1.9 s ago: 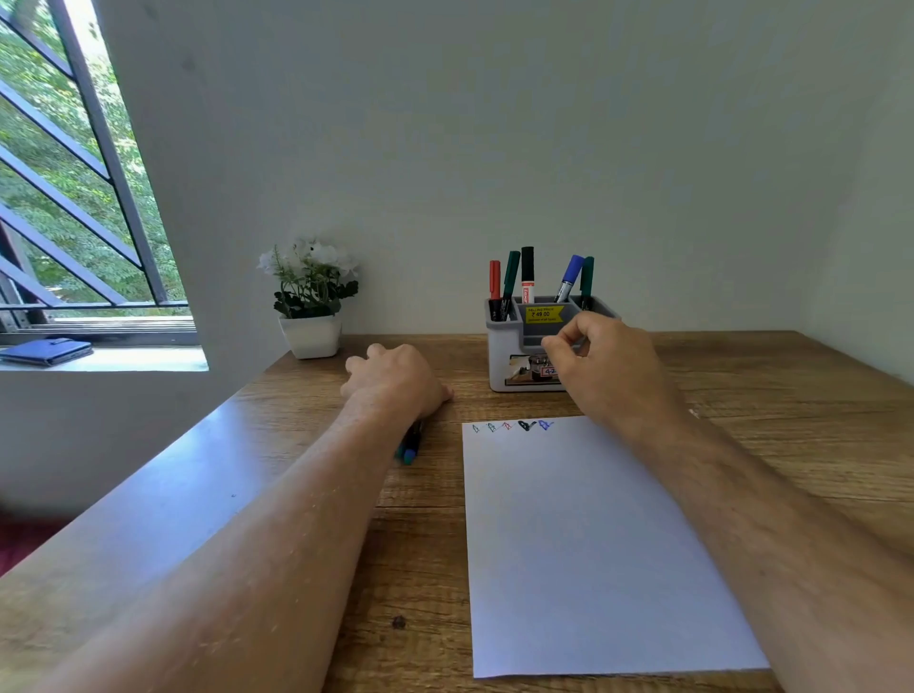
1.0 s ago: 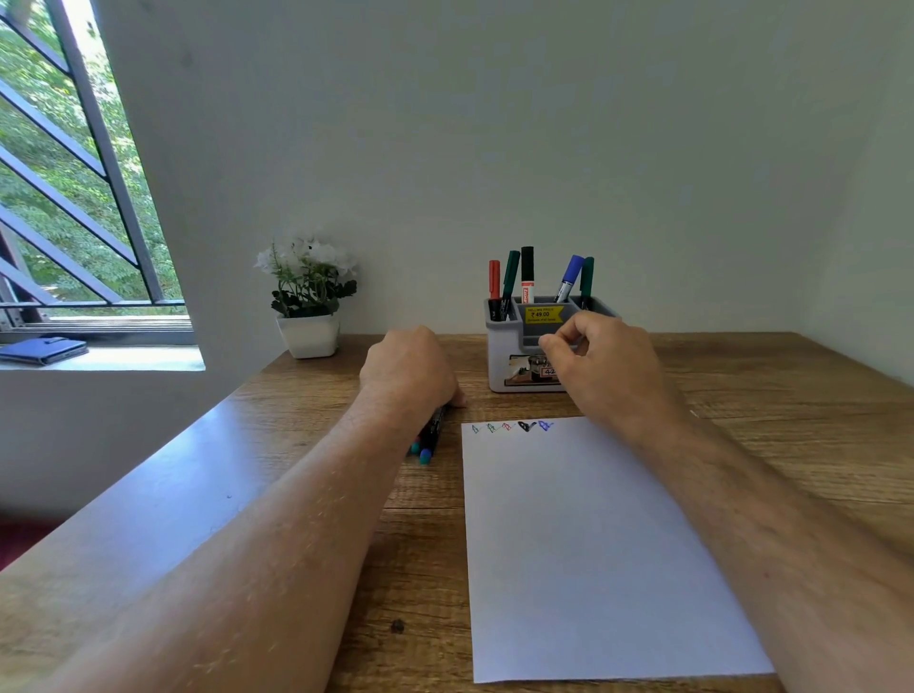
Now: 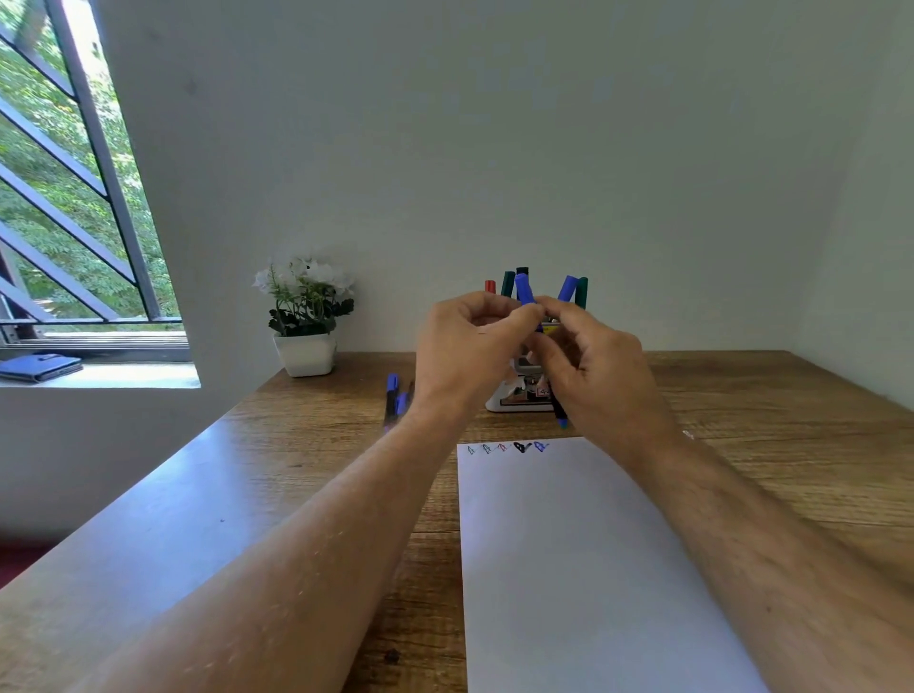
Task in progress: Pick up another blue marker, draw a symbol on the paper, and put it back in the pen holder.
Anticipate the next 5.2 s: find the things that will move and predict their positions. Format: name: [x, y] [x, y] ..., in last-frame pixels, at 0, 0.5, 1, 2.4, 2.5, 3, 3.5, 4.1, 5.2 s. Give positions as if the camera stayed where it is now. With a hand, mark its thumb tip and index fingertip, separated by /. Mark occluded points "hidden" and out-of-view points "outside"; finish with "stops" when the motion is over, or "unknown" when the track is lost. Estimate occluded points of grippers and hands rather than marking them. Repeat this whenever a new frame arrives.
black-barrelled marker with blue cap: [541, 350] [559, 333] [579, 341] [568, 343] [605, 364] [592, 401] [585, 393] [588, 393] [592, 391]
left hand: [532, 302]/[528, 316] [522, 292]/[522, 311] [476, 289]/[482, 286] [541, 460]/[530, 432] [539, 463]/[529, 436] [524, 469]/[529, 450] stops
right hand: [534, 331]/[529, 291] [540, 321]/[532, 316] [550, 328]/[543, 323] [547, 337]/[550, 344] [552, 342]/[553, 370] [547, 429]/[546, 430] [539, 426]/[555, 440] [542, 426]/[562, 438] [545, 418]/[568, 429]

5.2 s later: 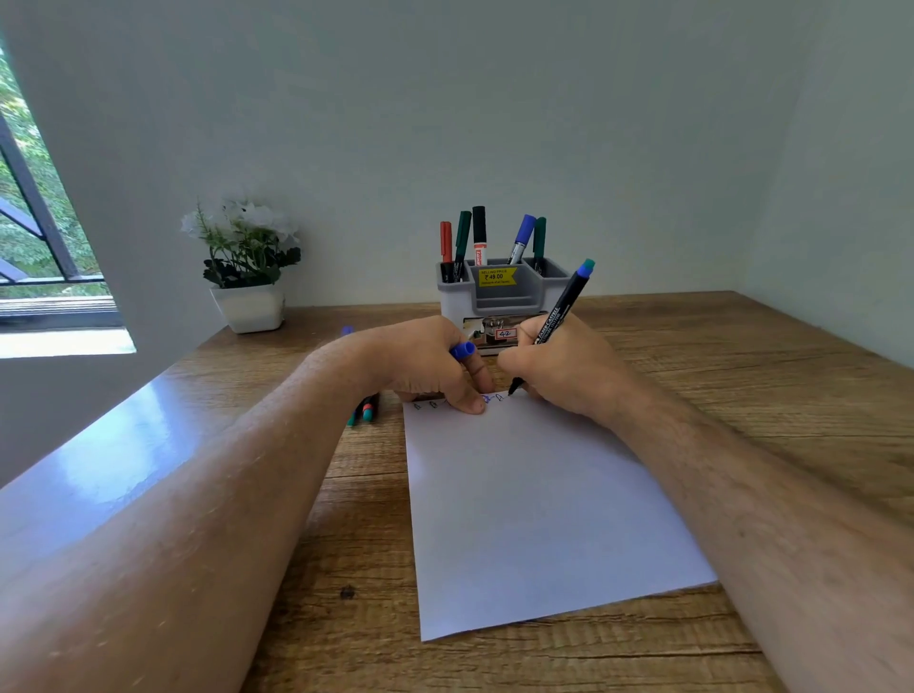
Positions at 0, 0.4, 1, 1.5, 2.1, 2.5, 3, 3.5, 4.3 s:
black-barrelled marker with blue cap: [550, 327] [583, 288] [569, 286] [559, 285] [522, 274] [483, 273] [475, 282] [457, 260] [551, 227]
left hand: [484, 408]/[491, 391] [443, 320]/[450, 326] [450, 310]/[462, 310] [472, 300]/[478, 300] [464, 281]/[460, 265] [420, 226]/[425, 234] [418, 241]/[425, 237] [442, 245]/[417, 203] [554, 210]/[541, 162]
right hand: [504, 358]/[526, 367] [519, 304]/[531, 305] [525, 286]/[506, 289] [521, 282]/[510, 288] [535, 270]/[505, 270] [492, 297]/[490, 274] [480, 300]/[482, 298] [482, 302]/[484, 297] [508, 320]/[500, 318]

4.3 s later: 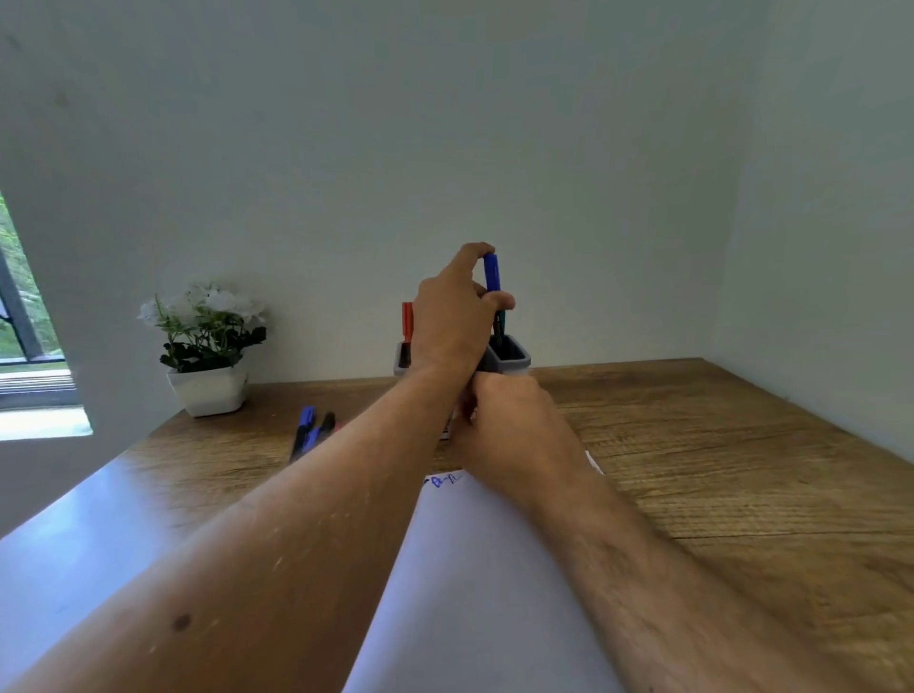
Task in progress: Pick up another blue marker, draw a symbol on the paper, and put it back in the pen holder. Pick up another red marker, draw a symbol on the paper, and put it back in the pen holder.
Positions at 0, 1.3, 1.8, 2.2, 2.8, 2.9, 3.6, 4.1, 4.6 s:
black-barrelled marker with blue cap: [497, 317] [485, 333] stops
black-barrelled marker with red cap: [296, 501] [296, 501] [296, 501] [318, 474] [310, 370] [310, 364] [392, 382] stops
left hand: [509, 292]/[493, 248] [341, 426]/[300, 412] [366, 445]/[326, 419] [377, 440]/[338, 427] [404, 312]/[384, 334] [420, 309]/[400, 332] [416, 301]/[434, 323] [410, 310]/[425, 338] [385, 302]/[397, 316]
right hand: [463, 406]/[456, 403] [452, 428]/[448, 439] [448, 430]/[447, 442] [442, 430]/[441, 441] [414, 387]/[423, 377] [401, 384]/[419, 350] [444, 349]/[434, 356] [431, 348]/[432, 374] [440, 357]/[441, 379]

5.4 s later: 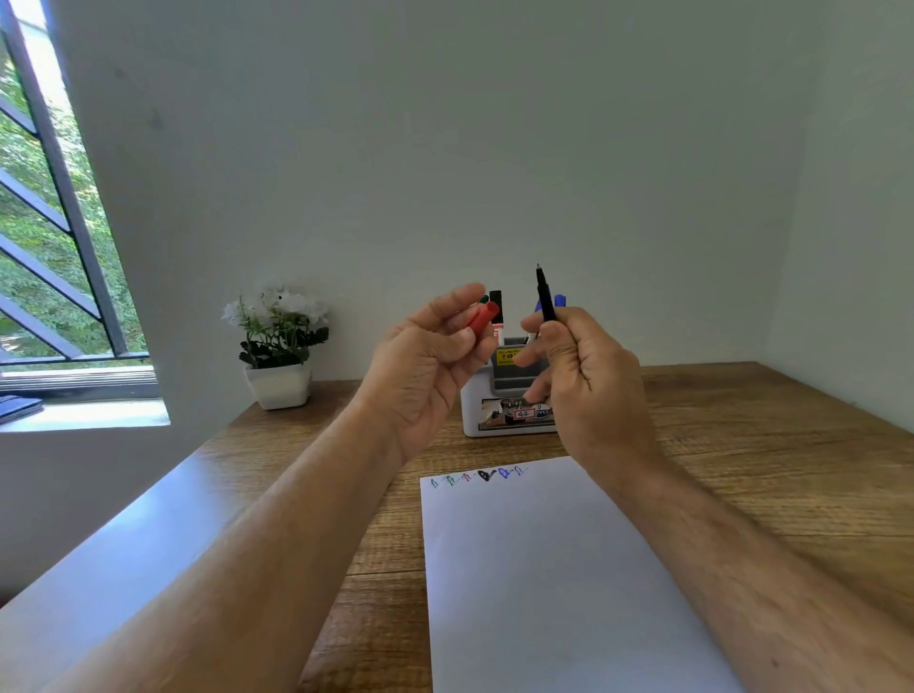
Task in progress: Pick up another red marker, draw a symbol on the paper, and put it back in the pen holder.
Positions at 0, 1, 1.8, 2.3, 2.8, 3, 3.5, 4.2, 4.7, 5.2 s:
black-barrelled marker with red cap: [556, 343] [595, 403] [579, 413] [581, 412] [581, 412] [580, 413] [590, 404] [595, 368] [577, 374] [528, 361]
left hand: [472, 347]/[488, 302] [514, 488]/[512, 462] [513, 481]/[515, 469] [514, 480]/[515, 470] [513, 482]/[515, 470] [514, 482]/[515, 469] [514, 470]/[516, 464] [473, 387]/[491, 380] [496, 384]/[508, 387] [470, 338]/[475, 356]
right hand: [549, 319]/[528, 317] [532, 431]/[532, 440] [531, 451]/[556, 461] [532, 451]/[560, 455] [530, 449]/[554, 456] [529, 455]/[557, 461] [538, 434]/[563, 444] [558, 365]/[538, 363] [530, 372]/[535, 376] [537, 363]/[536, 362]

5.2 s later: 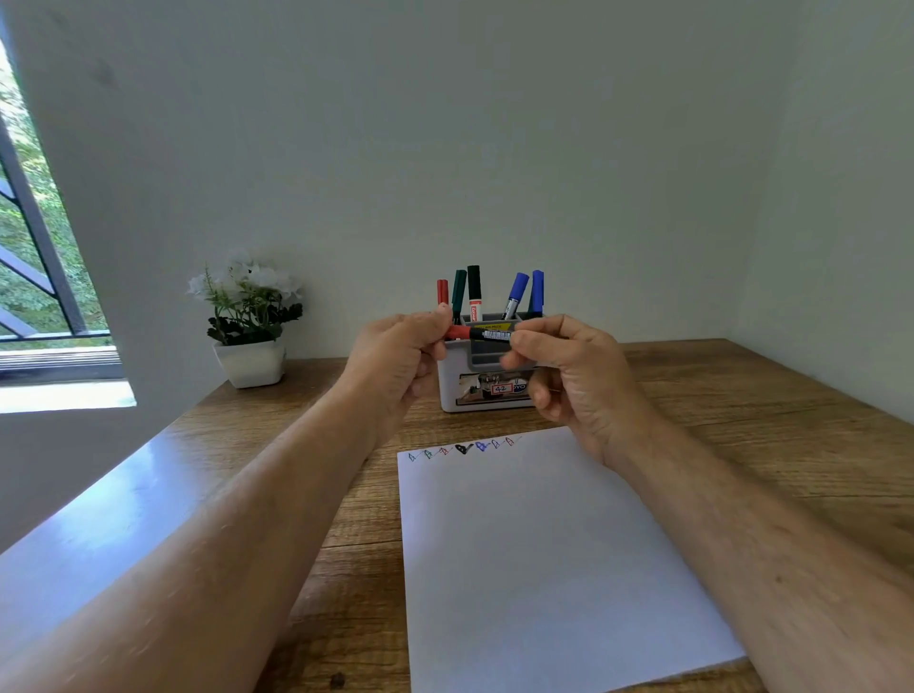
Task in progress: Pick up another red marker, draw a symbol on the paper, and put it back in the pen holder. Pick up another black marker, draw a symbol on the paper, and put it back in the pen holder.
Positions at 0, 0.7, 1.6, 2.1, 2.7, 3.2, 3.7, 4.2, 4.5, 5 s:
black-barrelled marker with red cap: [504, 334] [478, 354] [437, 280] [451, 310] [434, 304] stops
black marker with black cap and teal end: hidden hidden hidden hidden [367, 423] [367, 423] [393, 419] [408, 340] [429, 300] [494, 317]
left hand: [446, 312]/[451, 330] [429, 322]/[433, 309] [421, 268]/[395, 239] [448, 297]/[439, 263] [387, 320]/[381, 321] [390, 410]/[358, 394] [413, 416]/[385, 395] [420, 339]/[396, 310] [441, 305]/[421, 278] [504, 330]/[489, 306]
right hand: [514, 336]/[512, 335] [493, 357]/[497, 374] [488, 346]/[493, 348] [470, 356]/[481, 363] [472, 364]/[483, 379] [472, 372]/[484, 387] [468, 375]/[481, 389] [467, 371]/[477, 385] [481, 355]/[476, 355] [511, 300]/[488, 292]

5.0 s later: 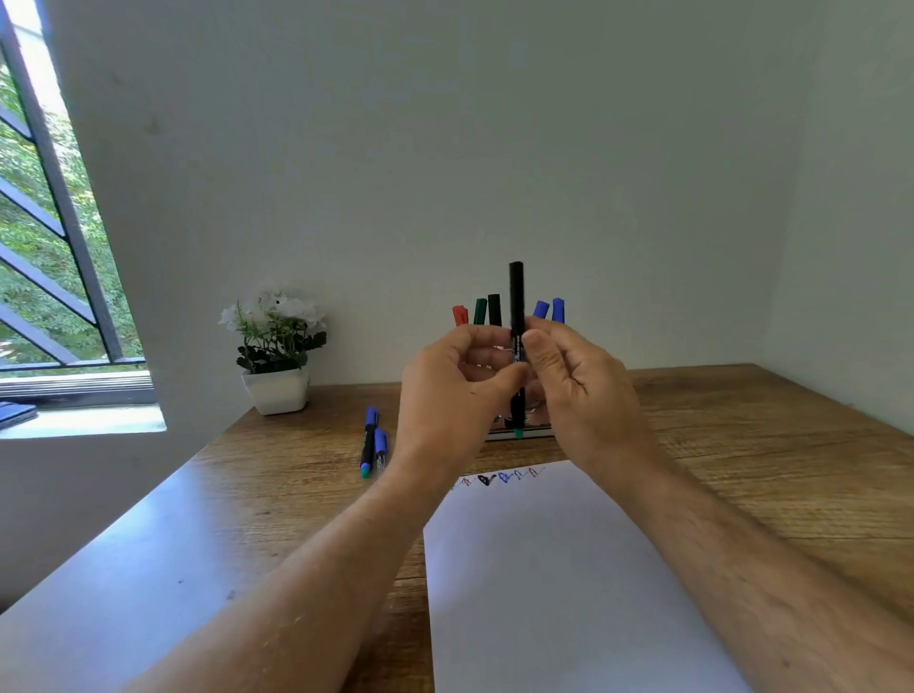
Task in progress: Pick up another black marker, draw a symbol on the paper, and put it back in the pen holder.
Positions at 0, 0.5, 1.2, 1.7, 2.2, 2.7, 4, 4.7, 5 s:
black marker with black cap and teal end: [517, 349] [528, 369] [538, 379] [539, 376] [556, 369] [572, 376] [597, 417] stops
left hand: [527, 362]/[511, 337] [489, 336]/[489, 323] [486, 328]/[492, 329] [482, 327]/[486, 329] [446, 316]/[449, 323] [436, 341]/[467, 323] [533, 484]/[531, 473] stops
right hand: [534, 332]/[510, 323] [515, 365]/[498, 338] [509, 365]/[496, 372] [506, 357]/[498, 372] [517, 346]/[528, 394] [571, 341]/[555, 316] [548, 450]/[568, 467] [546, 449]/[572, 465] [548, 451]/[574, 461]

